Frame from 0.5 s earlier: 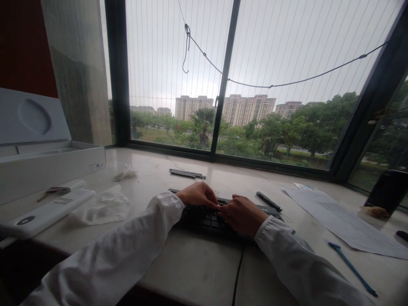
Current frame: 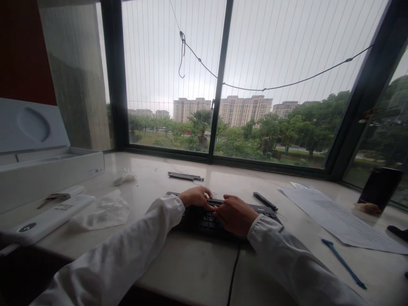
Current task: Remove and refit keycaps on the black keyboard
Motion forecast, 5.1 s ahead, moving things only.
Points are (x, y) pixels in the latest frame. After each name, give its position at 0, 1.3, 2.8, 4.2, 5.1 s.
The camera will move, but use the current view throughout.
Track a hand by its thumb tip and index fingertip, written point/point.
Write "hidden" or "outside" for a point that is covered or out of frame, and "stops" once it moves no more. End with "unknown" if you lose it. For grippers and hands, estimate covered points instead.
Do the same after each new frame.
left hand: (215, 213)/(212, 202) (187, 184)/(185, 181) (194, 180)/(194, 180) (209, 202)/(211, 199) (208, 211)/(211, 207)
right hand: (215, 213)/(224, 220) (215, 209)/(220, 215) (221, 199)/(222, 202) (216, 203)/(218, 209) (215, 204)/(219, 211)

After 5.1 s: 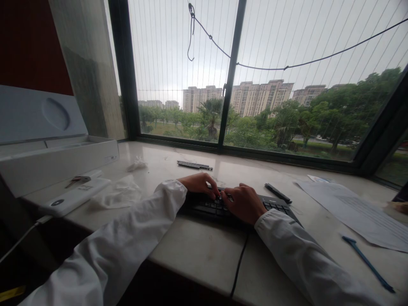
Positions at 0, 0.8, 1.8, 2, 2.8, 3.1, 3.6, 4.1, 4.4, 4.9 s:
left hand: (216, 199)/(219, 196) (215, 198)/(219, 194) (215, 198)/(220, 193) (215, 198)/(220, 193) (214, 198)/(219, 193) (214, 198)/(218, 194) (214, 199)/(219, 193) (216, 199)/(218, 193) (216, 199)/(217, 192) (215, 198)/(214, 187)
right hand: (223, 193)/(227, 200) (222, 198)/(225, 205) (221, 197)/(219, 196) (221, 197)/(219, 196) (221, 199)/(218, 198) (221, 199)/(219, 199) (221, 201)/(219, 201) (220, 198)/(222, 204) stops

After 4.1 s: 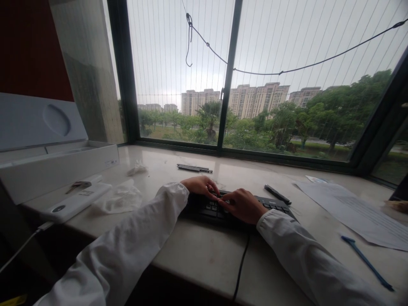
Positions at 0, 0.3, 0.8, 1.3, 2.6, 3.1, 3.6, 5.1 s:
left hand: (217, 202)/(218, 195) (216, 201)/(217, 194) (216, 200)/(214, 190) (216, 200)/(216, 190) (214, 199)/(216, 192) (215, 200)/(214, 192) (217, 203)/(212, 196) (192, 172)/(191, 170)

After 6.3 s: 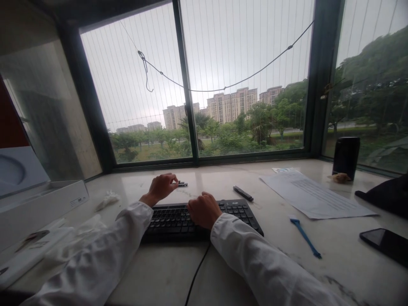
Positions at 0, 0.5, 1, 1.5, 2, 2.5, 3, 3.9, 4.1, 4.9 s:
small black keycap: (177, 183) (177, 199) (177, 199) (178, 196) (179, 195) (179, 195) (179, 196) (186, 206) (183, 208) (174, 213)
left hand: (178, 183)/(176, 183) (168, 191)/(168, 190) (179, 200)/(183, 196) (179, 197)/(179, 194) (181, 196)/(183, 193) (183, 198)/(182, 192) (184, 203)/(180, 194) (183, 209)/(189, 209) (181, 212)/(186, 210) (173, 214)/(178, 211)

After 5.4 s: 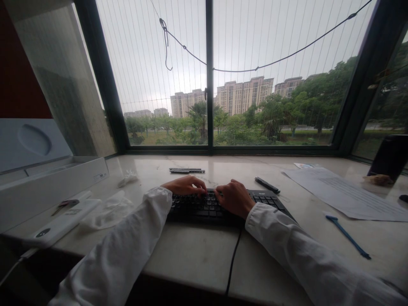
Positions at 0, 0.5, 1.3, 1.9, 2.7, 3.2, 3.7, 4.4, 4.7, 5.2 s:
left hand: (206, 193)/(207, 196) (205, 192)/(208, 191) (203, 198)/(207, 194) (203, 200)/(205, 196) (204, 200)/(204, 197) (205, 197)/(202, 197) (204, 203)/(198, 195) (191, 177)/(184, 177) (183, 176)/(179, 176) (179, 176)/(175, 175)
right hand: (216, 190)/(221, 197) (216, 190)/(221, 196) (216, 190)/(221, 197) (215, 191)/(221, 197) (215, 191)/(221, 198) (210, 196)/(213, 200) (209, 202)/(213, 208) (208, 196)/(203, 192) (206, 200)/(205, 200) (216, 193)/(217, 197)

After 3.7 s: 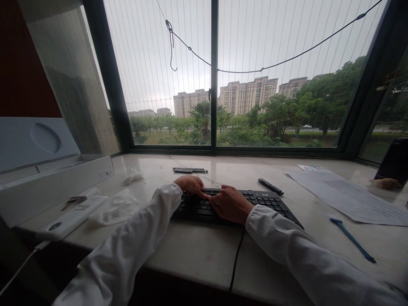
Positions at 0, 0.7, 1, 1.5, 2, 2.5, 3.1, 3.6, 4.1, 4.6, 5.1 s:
small black keycap: hidden hidden hidden hidden hidden hidden (193, 163) (192, 174) (196, 177) (206, 187) (207, 188)
left hand: (207, 203)/(201, 194) (195, 176)/(188, 177) (187, 176)/(182, 175) (182, 175)/(178, 174) (190, 174)/(190, 171) (192, 173)/(191, 173) (195, 163)/(193, 163) (193, 174)/(190, 173) (196, 178)/(198, 174) (206, 190)/(208, 185) (206, 190)/(210, 186)
right hand: (212, 202)/(216, 208) (211, 196)/(206, 192) (210, 200)/(208, 200) (219, 193)/(220, 197) (224, 188)/(223, 190) (222, 189)/(222, 191) (222, 189)/(223, 192) (221, 189)/(223, 194) (215, 193)/(216, 195) stops

